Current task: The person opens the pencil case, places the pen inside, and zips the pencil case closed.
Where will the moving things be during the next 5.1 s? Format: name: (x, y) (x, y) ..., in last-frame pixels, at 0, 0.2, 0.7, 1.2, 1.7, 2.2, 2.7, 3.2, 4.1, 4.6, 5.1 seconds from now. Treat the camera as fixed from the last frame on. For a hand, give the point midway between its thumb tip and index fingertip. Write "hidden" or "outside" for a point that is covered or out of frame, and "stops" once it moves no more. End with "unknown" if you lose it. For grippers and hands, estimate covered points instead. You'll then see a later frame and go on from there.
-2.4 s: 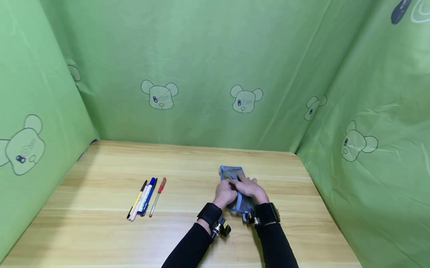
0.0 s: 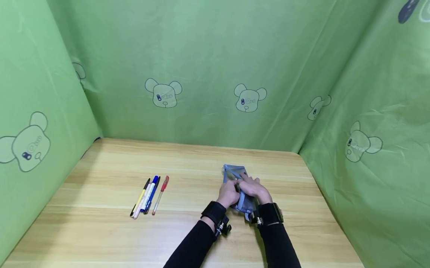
clear pen with red cap: (161, 195) (161, 195) (161, 195) (161, 195) (161, 195) (161, 195) (161, 195) hidden hidden hidden (167, 183)
left hand: (241, 187) (241, 188) (240, 187) (238, 187) (232, 183) (219, 179) (203, 177) (181, 178) (168, 184) (168, 183) (169, 188)

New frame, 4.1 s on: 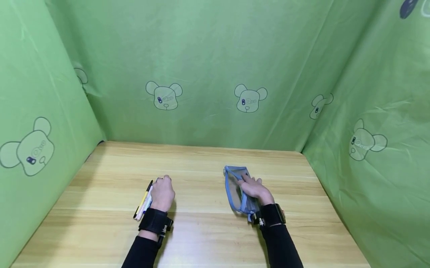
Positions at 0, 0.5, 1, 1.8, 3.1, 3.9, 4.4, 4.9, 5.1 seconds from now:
clear pen with red cap: hidden hidden (170, 185) (180, 192) (216, 194) (229, 194) (232, 193) (236, 193) (237, 193)
left hand: (170, 186) (171, 185) (171, 190) (183, 190) (218, 183) (230, 185) (233, 185) (236, 184) (237, 184)

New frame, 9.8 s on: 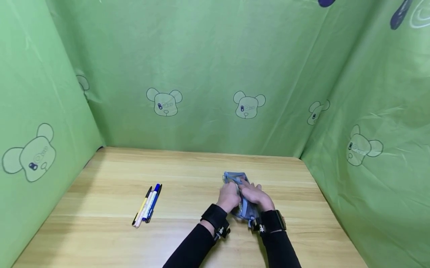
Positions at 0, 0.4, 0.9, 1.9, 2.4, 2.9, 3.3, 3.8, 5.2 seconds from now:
blue and black pen: (155, 203) (155, 203) (155, 203) (155, 203) (155, 203) (162, 188) (162, 188) (163, 188) (218, 199)
left hand: (239, 195) (230, 192) (210, 188) (163, 190) (160, 193) (161, 195) (161, 195) (163, 194) (220, 191)

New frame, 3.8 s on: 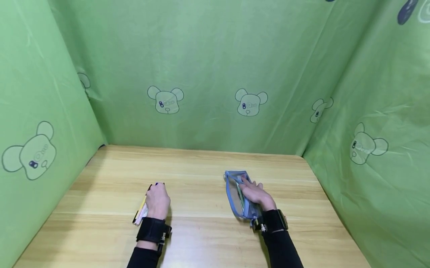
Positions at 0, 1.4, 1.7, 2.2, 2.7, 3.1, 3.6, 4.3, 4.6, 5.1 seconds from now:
blue and black pen: (163, 187) (219, 199) (226, 199) (233, 198) (237, 197) (240, 198) (242, 197) hidden hidden hidden
left hand: (164, 192) (222, 189) (227, 190) (235, 189) (237, 188) (238, 188) (240, 189) (242, 189) stops

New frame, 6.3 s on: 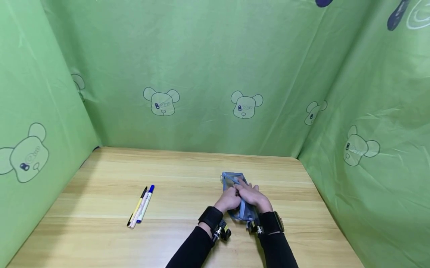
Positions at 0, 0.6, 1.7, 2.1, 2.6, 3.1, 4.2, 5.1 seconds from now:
white marker with blue cap: (146, 204) (146, 204) (146, 204) (146, 204) (146, 204) (146, 204) (144, 206) (159, 200)
left hand: (242, 197) (239, 193) (209, 190) (186, 187) (163, 190) (159, 195) (153, 199) (168, 197)

